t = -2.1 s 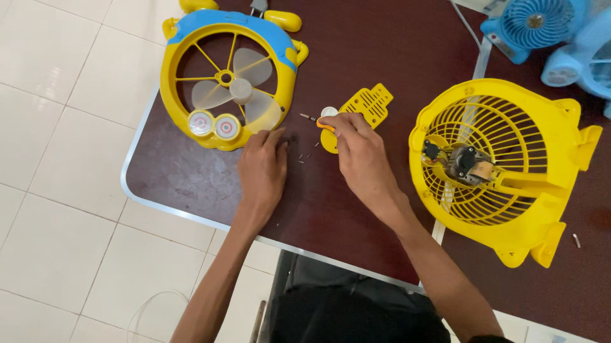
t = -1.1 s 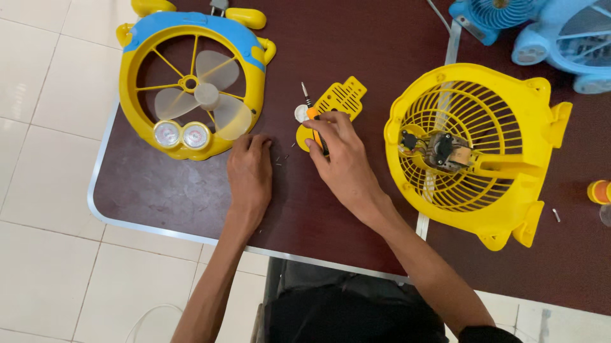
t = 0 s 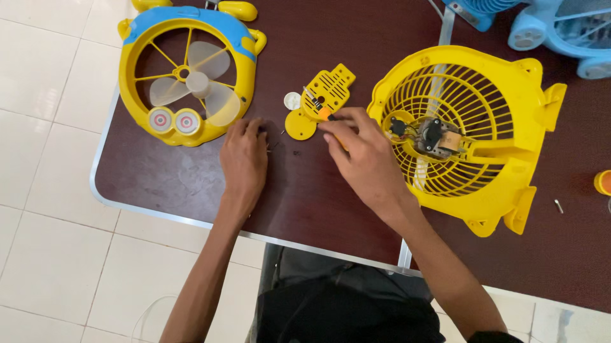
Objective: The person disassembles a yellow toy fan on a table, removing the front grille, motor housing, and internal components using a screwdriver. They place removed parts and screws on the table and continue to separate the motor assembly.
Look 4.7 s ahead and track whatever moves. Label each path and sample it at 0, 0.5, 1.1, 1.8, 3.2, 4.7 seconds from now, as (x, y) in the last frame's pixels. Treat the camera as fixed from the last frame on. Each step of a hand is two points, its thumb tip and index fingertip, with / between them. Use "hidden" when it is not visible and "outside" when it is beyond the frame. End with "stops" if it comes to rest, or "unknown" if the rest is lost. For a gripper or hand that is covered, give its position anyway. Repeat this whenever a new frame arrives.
orange and black screwdriver: (327, 116) (310, 123) (315, 122) (341, 114) (487, 133) hidden
left hand: (262, 135)/(260, 122) (266, 134)/(261, 130) (265, 132)/(262, 131) (285, 157)/(286, 148) (430, 163)/(444, 129) (428, 166)/(439, 134)
right hand: (326, 139)/(323, 126) (312, 146)/(308, 135) (315, 145)/(312, 132) (337, 134)/(336, 121) (483, 130)/(492, 132) (462, 144)/(457, 121)

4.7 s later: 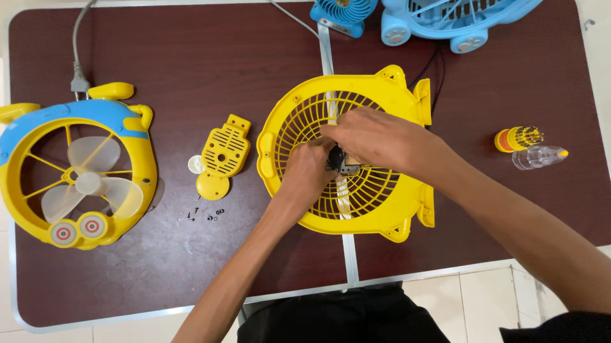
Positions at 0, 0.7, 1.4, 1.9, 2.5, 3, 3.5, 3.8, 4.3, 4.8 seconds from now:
left hand: (338, 178)/(334, 147) (337, 177)/(335, 134) (336, 178)/(334, 139) (339, 176)/(339, 138) (338, 176)/(334, 146) (338, 177)/(335, 138) (338, 177)/(336, 138) (338, 176)/(334, 139) (336, 177)/(332, 142) (336, 174)/(331, 146)
right hand: (347, 154)/(334, 136) (336, 132)/(366, 115) (332, 144)/(343, 114) (340, 143)/(343, 125) (326, 138)/(355, 127) (342, 145)/(354, 123) (346, 138)/(348, 113) (340, 131)/(350, 114) (332, 130)/(344, 109) (329, 134)/(346, 118)

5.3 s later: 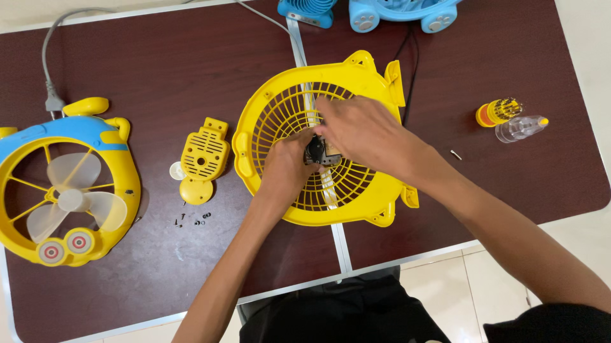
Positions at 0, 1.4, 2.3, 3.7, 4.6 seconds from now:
right hand: (315, 131)/(328, 112) (324, 142)/(314, 114) (322, 133)/(306, 107) (311, 128)/(318, 110) (321, 132)/(312, 107)

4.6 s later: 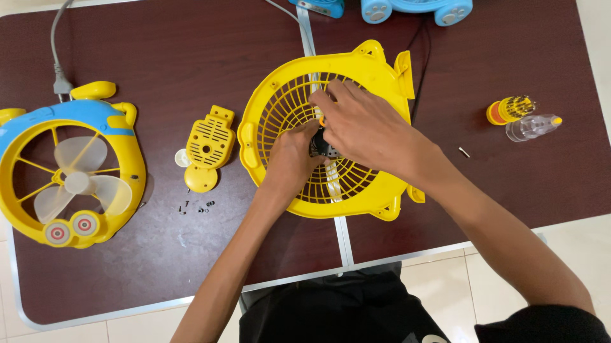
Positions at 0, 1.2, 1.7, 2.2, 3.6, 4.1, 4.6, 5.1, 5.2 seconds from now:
orange and black screwdriver: (323, 121) (324, 121) (328, 107) (329, 115) (200, 153) (173, 188) (169, 182) stops
long metal screw: hidden hidden hidden hidden (171, 174) (167, 210) (168, 211) (158, 212) (158, 212)
left hand: (327, 163)/(319, 128) (328, 162)/(319, 127) (326, 163)/(319, 124) (311, 129)/(318, 121) (175, 174)/(173, 164) (168, 208)/(168, 199) (166, 207)/(165, 200) (155, 201)/(154, 195) (153, 201)/(151, 195)
right hand: (325, 125)/(317, 99) (327, 124)/(311, 88) (318, 124)/(315, 90) (332, 120)/(330, 100) (222, 174)/(197, 173) (179, 206)/(176, 197) (176, 197)/(173, 192) stops

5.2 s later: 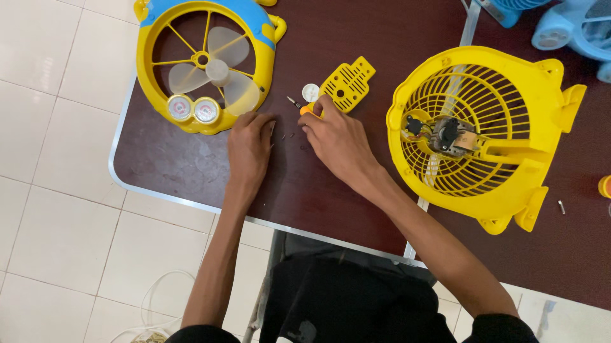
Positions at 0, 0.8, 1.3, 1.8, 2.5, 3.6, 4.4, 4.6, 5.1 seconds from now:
orange and black screwdriver: (307, 111) (514, 135) (493, 165) (488, 160) (470, 148) (471, 161) (495, 152) (490, 151) (491, 158)
yellow rear fan grille with motor: (479, 135) (479, 135) (463, 136) (462, 138) (464, 138) (465, 139) (471, 136) (473, 136) (464, 135)
left hand: (271, 123)/(271, 116) (432, 128)/(442, 110) (433, 162)/(458, 129) (433, 161)/(451, 135) (436, 158)/(457, 129) (437, 158)/(459, 133) (445, 156)/(461, 125) (441, 151)/(464, 130) (436, 158)/(463, 129)
right hand: (304, 129)/(304, 122) (500, 133)/(512, 124) (478, 162)/(480, 155) (474, 157)/(476, 152) (469, 148)/(478, 143) (457, 165)/(479, 157) (468, 153)/(492, 143) (465, 158)/(485, 146) (469, 150)/(487, 148)

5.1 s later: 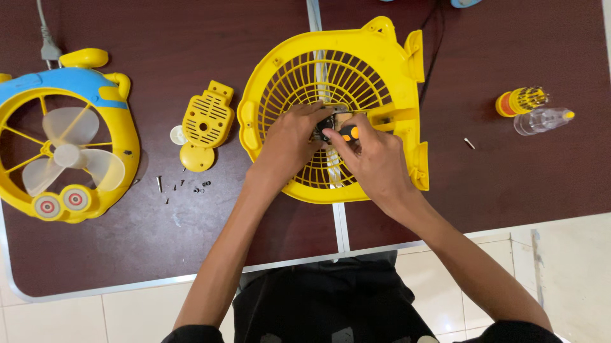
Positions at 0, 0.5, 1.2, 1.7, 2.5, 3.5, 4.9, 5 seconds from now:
orange and black screwdriver: (349, 133) (343, 136) (341, 134) (341, 132) (337, 131) (333, 130) (334, 132) (339, 125)
right hand: (325, 135)/(343, 126) (324, 139)/(338, 129) (321, 144)/(337, 127) (332, 144)/(340, 118) (323, 140)/(343, 126) (325, 139)/(341, 123) (336, 144)/(342, 129) (353, 146)/(337, 136)

